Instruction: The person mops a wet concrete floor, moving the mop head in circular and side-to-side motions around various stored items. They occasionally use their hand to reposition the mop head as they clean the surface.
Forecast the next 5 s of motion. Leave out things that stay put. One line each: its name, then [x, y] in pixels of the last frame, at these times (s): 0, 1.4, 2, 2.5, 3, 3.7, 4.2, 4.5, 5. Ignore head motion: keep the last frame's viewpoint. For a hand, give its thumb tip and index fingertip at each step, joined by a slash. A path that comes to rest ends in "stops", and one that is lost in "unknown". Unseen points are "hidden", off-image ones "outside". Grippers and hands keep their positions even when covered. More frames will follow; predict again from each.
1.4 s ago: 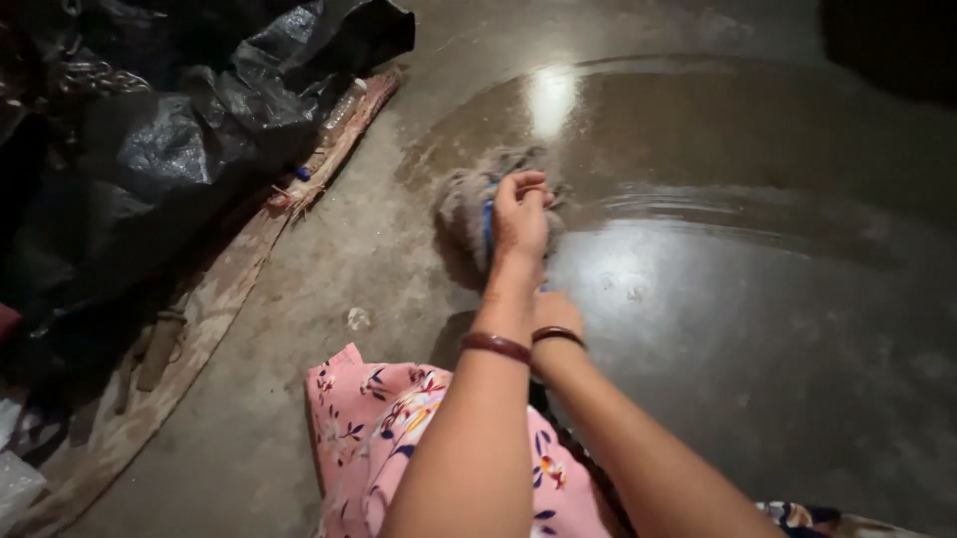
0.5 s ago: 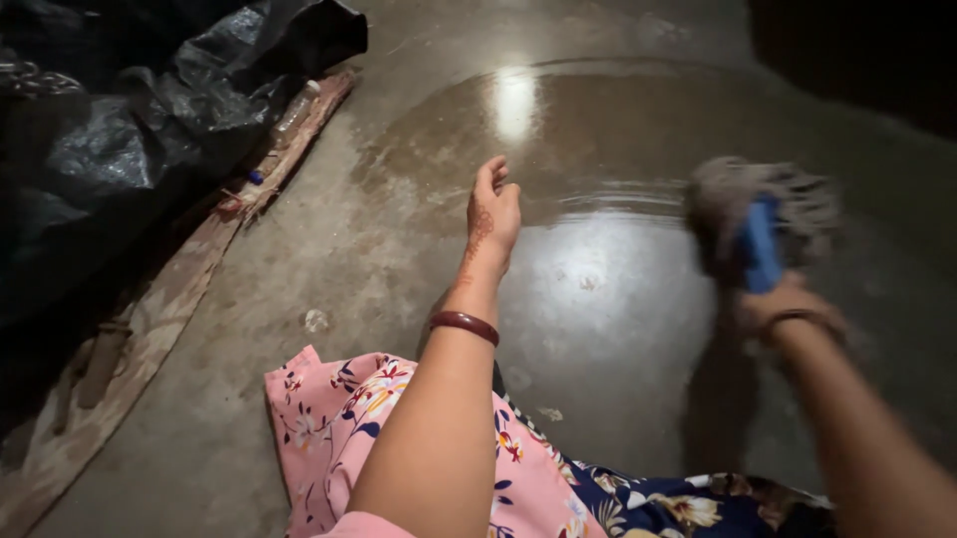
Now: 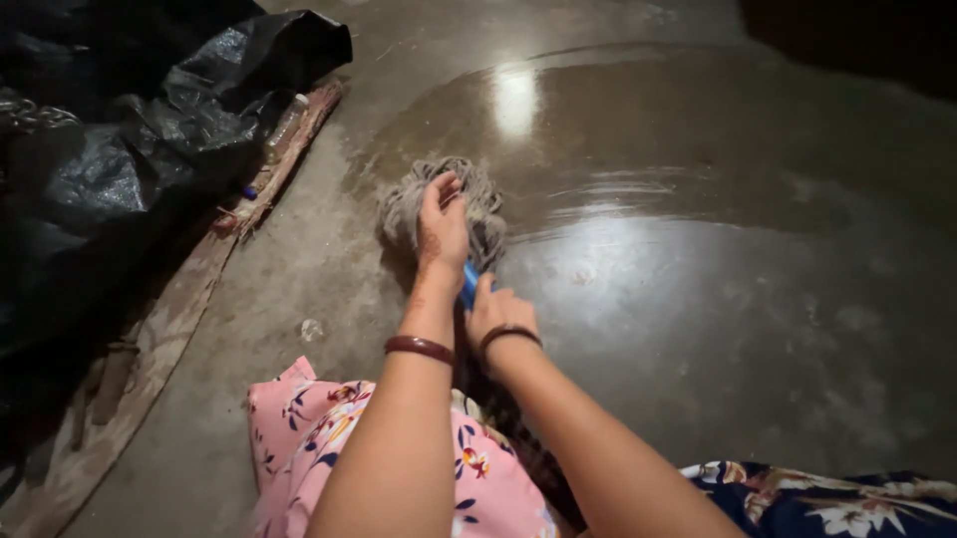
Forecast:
blue-handled string mop: [462, 257] [497, 208] [804, 208] [492, 230] [699, 210] [529, 214] [861, 231] [878, 244] [818, 243]
left hand: [461, 203]/[455, 176] [475, 201]/[472, 175] [462, 196]/[458, 173] [527, 164]/[522, 143] [582, 160]/[580, 141] [584, 178]/[585, 158] [553, 163]/[554, 146] [549, 166]/[552, 147] [575, 164]/[578, 145]
right hand: [469, 310]/[493, 277] [511, 269]/[537, 248] [795, 265]/[846, 251] [525, 296]/[538, 301] [698, 265]/[737, 256] [570, 257]/[607, 255] [839, 286]/[904, 271] [854, 301]/[916, 298] [842, 268]/[814, 298]

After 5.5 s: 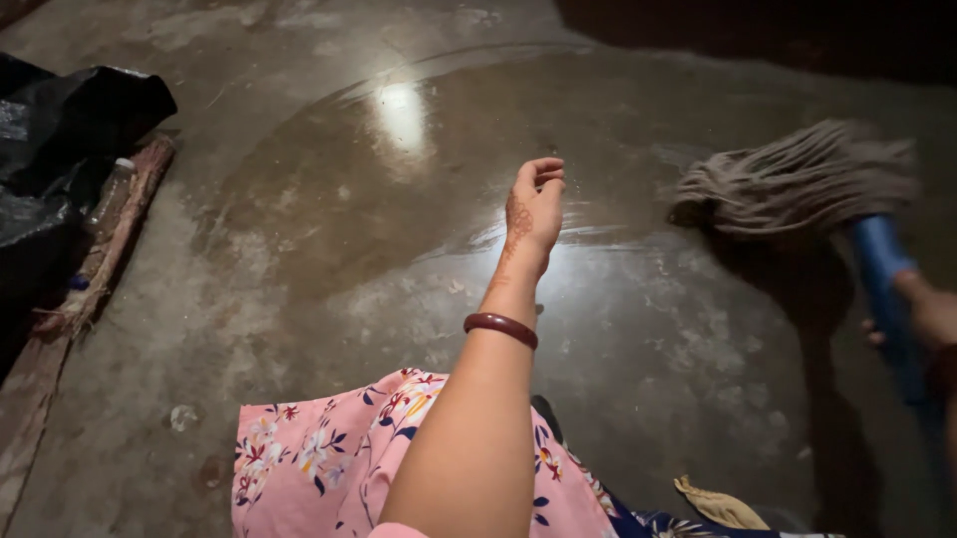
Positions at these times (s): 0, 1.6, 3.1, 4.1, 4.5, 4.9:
blue-handled string mop: [876, 244] hidden [556, 229] [664, 214] [552, 216] [852, 248]
left hand: [558, 181]/[560, 163] [584, 180]/[587, 164] [613, 187]/[614, 164] [587, 170]/[585, 143] [609, 191]/[609, 165] [514, 192]/[514, 171]

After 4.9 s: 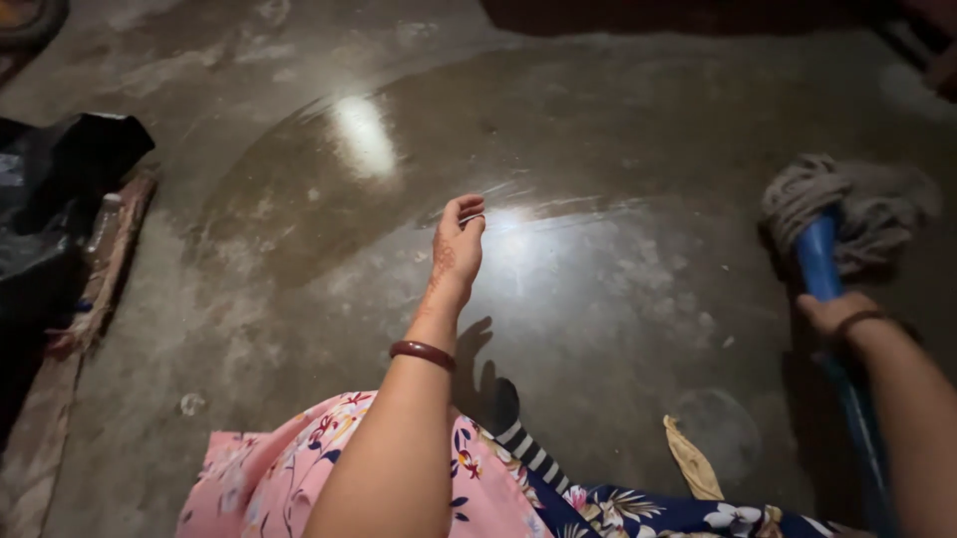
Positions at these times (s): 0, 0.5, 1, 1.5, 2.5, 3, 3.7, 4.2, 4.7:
blue-handled string mop: [816, 250] [508, 270] [682, 232] [692, 255] [855, 255] [560, 249] [421, 264] [402, 289] [293, 329]
left hand: [482, 218]/[481, 198] [525, 210]/[524, 188] [494, 213]/[493, 192] [505, 212]/[504, 193] [508, 214]/[507, 193] [517, 210]/[514, 193] [408, 235]/[405, 216] [281, 314]/[276, 286] [226, 331]/[218, 316]
right hand: [792, 297]/[825, 307] [525, 338]/[547, 329] [679, 299]/[710, 298] [688, 331]/[725, 317] [833, 314]/[889, 310] [578, 336]/[605, 299] [413, 337]/[425, 317] [412, 347]/[433, 339] [344, 402]/[366, 360]

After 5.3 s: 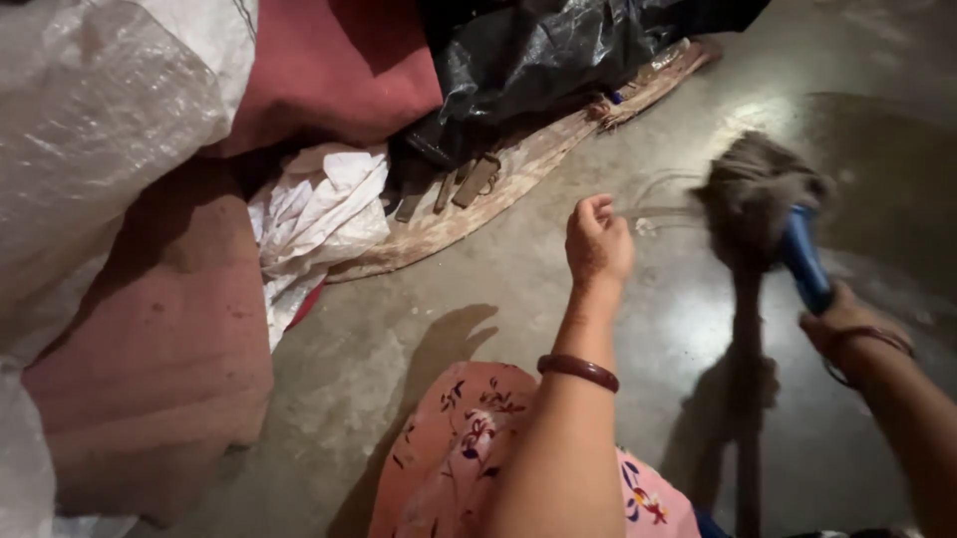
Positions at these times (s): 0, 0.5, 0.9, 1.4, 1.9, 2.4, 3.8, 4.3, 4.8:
blue-handled string mop: [796, 239] [635, 268] [739, 162] [590, 256] [714, 288] [752, 323] [637, 291] [776, 222] [883, 326]
left hand: [613, 221]/[605, 200] [641, 230]/[641, 217] [618, 227]/[617, 207] [603, 225]/[604, 209] [554, 265]/[556, 250] [584, 264]/[585, 249] [593, 247]/[596, 228] [586, 253]/[589, 235] [599, 248]/[603, 230]
right hand: [797, 316]/[826, 285] [646, 358]/[670, 317] [730, 219]/[762, 197] [616, 352]/[620, 302] [717, 371]/[736, 353] [735, 413]/[770, 384] [656, 394]/[672, 349] [773, 297]/[793, 290] [860, 406]/[912, 392]

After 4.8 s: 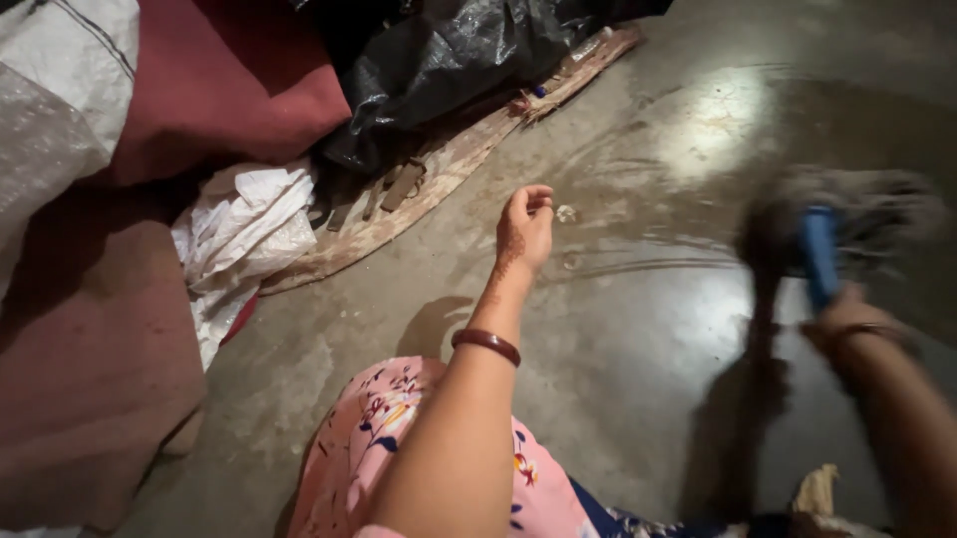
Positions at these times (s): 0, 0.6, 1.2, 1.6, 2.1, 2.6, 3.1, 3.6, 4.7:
blue-handled string mop: [818, 245] [570, 238] [780, 233] [557, 249] [778, 242] [644, 252] [688, 232] [775, 266] [943, 280]
left hand: [547, 205]/[549, 190] [536, 234]/[540, 221] [609, 196]/[605, 174] [549, 210]/[548, 185] [517, 225]/[516, 200] [568, 206]/[567, 184] [546, 226]/[549, 207] [618, 193]/[620, 176] [639, 198]/[642, 186]
right hand: [808, 320]/[850, 300] [601, 303]/[616, 291] [773, 316]/[806, 290] [563, 334]/[592, 296] [763, 299]/[793, 297] [649, 334]/[678, 300] [679, 306]/[712, 284] [755, 341]/[792, 324] [899, 341]/[945, 370]

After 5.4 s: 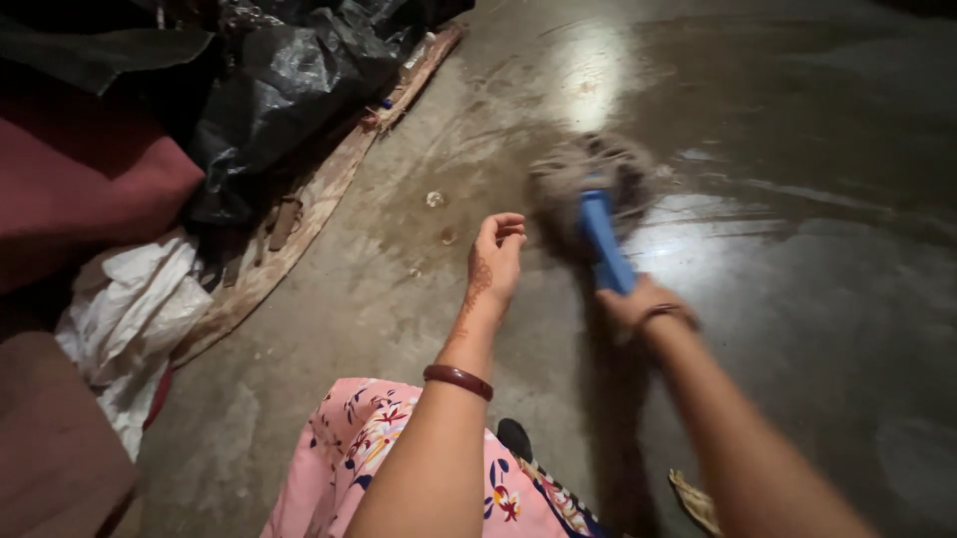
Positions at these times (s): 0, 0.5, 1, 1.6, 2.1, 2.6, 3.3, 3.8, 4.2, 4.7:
blue-handled string mop: [597, 226] [811, 247] [506, 259] [823, 245] [578, 262] [654, 208] [601, 262] [576, 220] [816, 236] [499, 257]
left hand: [518, 234]/[519, 219] [540, 222]/[543, 207] [552, 233]/[554, 215] [528, 224]/[530, 203] [548, 216]/[549, 198] [508, 239]/[507, 219] [537, 212]/[537, 195] [500, 237]/[501, 219] [517, 221]/[519, 202] [543, 219]/[544, 203]
right hand: [605, 295]/[641, 286] [792, 313]/[844, 325] [533, 340]/[571, 322] [799, 310]/[850, 327] [590, 346]/[625, 326] [655, 280]/[694, 270] [608, 340]/[644, 326] [589, 292]/[614, 284] [797, 299]/[841, 319] [526, 337]/[563, 315]

